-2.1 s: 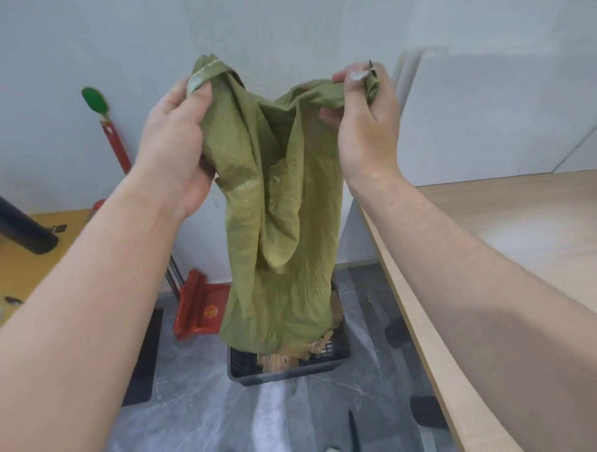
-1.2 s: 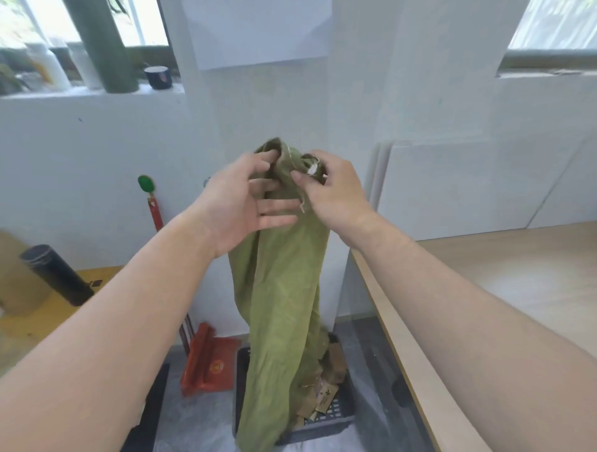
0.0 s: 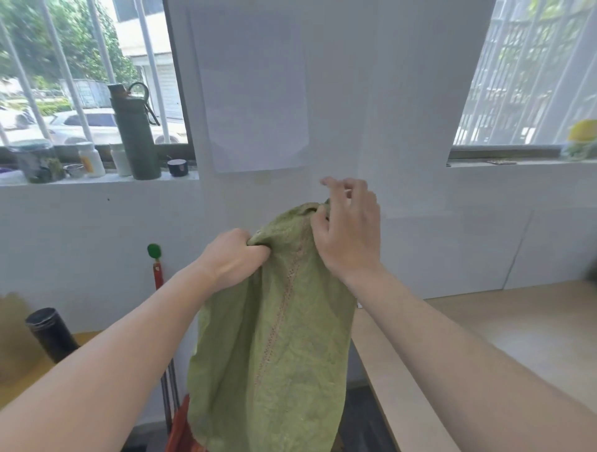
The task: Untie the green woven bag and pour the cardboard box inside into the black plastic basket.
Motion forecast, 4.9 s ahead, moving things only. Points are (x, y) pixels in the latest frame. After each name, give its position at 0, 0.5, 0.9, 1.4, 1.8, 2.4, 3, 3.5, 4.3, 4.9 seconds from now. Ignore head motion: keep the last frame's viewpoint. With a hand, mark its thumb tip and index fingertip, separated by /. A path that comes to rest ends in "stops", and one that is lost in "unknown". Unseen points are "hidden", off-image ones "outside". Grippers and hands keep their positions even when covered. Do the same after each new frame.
green woven bag: (278, 331) (256, 348) (270, 349) (297, 361) (282, 361) (282, 371) (290, 358) (281, 344) (261, 341) (275, 335)
left hand: (261, 253)/(251, 264) (266, 250)/(260, 240) (276, 297)/(267, 220) (256, 261)/(265, 251) (254, 252)/(259, 261) (264, 281)/(270, 235) (262, 261)/(261, 262) (265, 271)/(261, 268) (255, 263)/(256, 254) (252, 282)/(252, 279)
right hand: (323, 209)/(324, 183) (282, 279)/(278, 225) (295, 251)/(286, 244) (293, 258)/(285, 251) (284, 302)/(292, 241) (294, 258)/(288, 251) (282, 288)/(292, 233) (299, 256)/(293, 243) (271, 282)/(277, 248) (297, 260)/(291, 247)

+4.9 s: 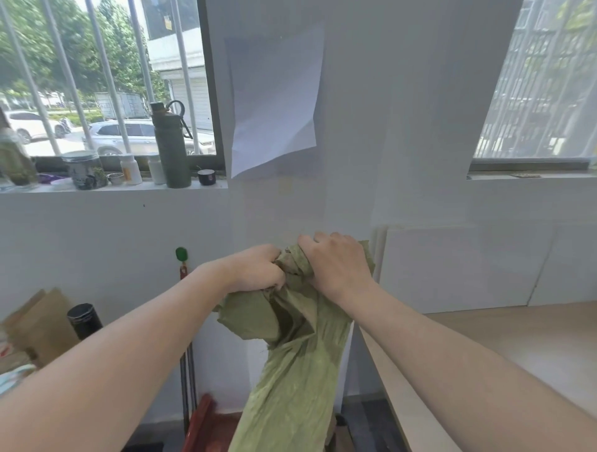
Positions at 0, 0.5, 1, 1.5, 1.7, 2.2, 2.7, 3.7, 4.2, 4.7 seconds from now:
green woven bag: (298, 336) (304, 341) (297, 338) (303, 334) (305, 334) (296, 337) (303, 334) (294, 326) (316, 316) (289, 328)
left hand: (279, 285)/(278, 283) (290, 281)/(288, 249) (281, 266)/(285, 270) (308, 301)/(295, 252) (281, 269)/(285, 256) (282, 268)/(280, 271) (301, 297)/(288, 271) (289, 257)/(289, 264) (317, 298)/(305, 250) (290, 272)/(293, 255)
right hand: (319, 267)/(314, 254) (315, 271)/(321, 268) (322, 287)/(311, 237) (321, 270)/(321, 262) (319, 277)/(320, 274) (329, 282)/(315, 234) (325, 271)/(317, 257) (333, 266)/(321, 237) (332, 267)/(332, 258) (321, 282)/(314, 247)

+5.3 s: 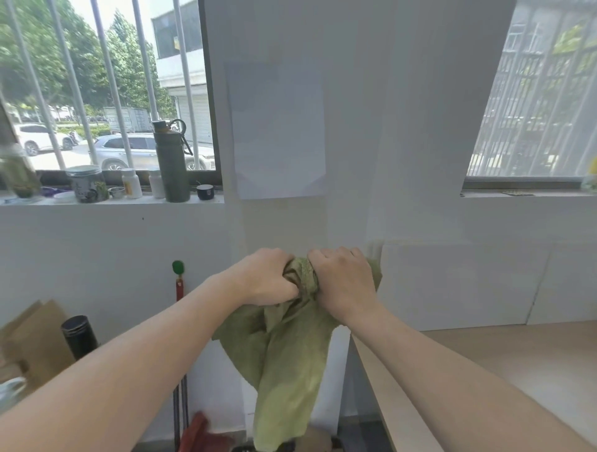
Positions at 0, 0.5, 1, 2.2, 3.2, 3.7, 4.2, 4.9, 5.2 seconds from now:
green woven bag: (289, 336) (302, 342) (289, 339) (299, 336) (298, 337) (304, 338) (313, 304) (302, 316) (302, 313)
left hand: (294, 289)/(288, 287) (289, 288)/(291, 275) (280, 276)/(276, 280) (296, 271)/(289, 267) (312, 294)/(307, 257) (317, 273)/(296, 276) (328, 312)/(316, 260) (302, 277)/(306, 244) (308, 269)/(306, 263)
right hand: (331, 283)/(322, 276) (323, 291)/(319, 282) (306, 305)/(315, 240) (318, 310)/(320, 237) (330, 282)/(327, 269) (331, 303)/(328, 230) (349, 278)/(344, 268) (322, 294)/(325, 249) (331, 288)/(328, 228)

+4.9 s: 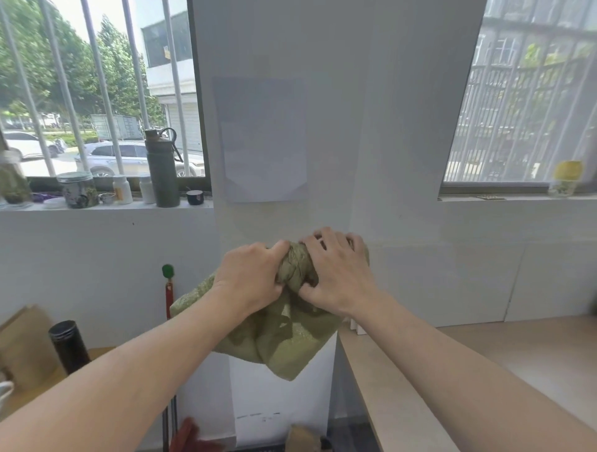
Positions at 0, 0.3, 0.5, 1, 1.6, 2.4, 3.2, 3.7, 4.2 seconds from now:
green woven bag: (285, 308) (284, 304) (280, 300) (295, 301) (294, 288) (289, 284) (235, 420) outside outside
left hand: (284, 272)/(288, 242) (289, 263)/(287, 259) (292, 265)/(287, 265) (303, 297)/(301, 222) (288, 263)/(285, 240) (291, 310)/(296, 248) (251, 396)/(251, 380) outside/(262, 424) outside
right hand: (302, 287)/(305, 246) (312, 283)/(308, 227) (322, 246)/(315, 230) (322, 258)/(320, 249) (302, 276)/(309, 221) (319, 276)/(312, 258) (288, 380)/(278, 367) outside outside

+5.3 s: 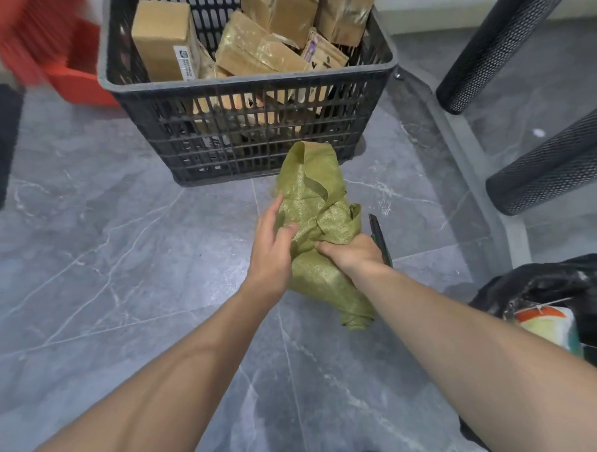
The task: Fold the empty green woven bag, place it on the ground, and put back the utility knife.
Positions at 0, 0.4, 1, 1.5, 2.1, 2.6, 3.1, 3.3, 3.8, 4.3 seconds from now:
green woven bag: (319, 233) (325, 249) (329, 253) stops
black and green utility knife: (380, 240) (380, 240) (380, 240) (379, 237) (377, 213) (417, 197) hidden hidden hidden hidden
left hand: (295, 221)/(283, 193) (311, 225)/(307, 201) (325, 217)/(320, 198) (319, 221)/(314, 203) (326, 223)/(321, 205) (331, 151)/(319, 140) unknown
right hand: (314, 243)/(337, 247) (317, 256)/(351, 259) (384, 214)/(376, 228) (381, 259)/(389, 253) (378, 224)/(377, 230) (404, 226)/(403, 204) unknown

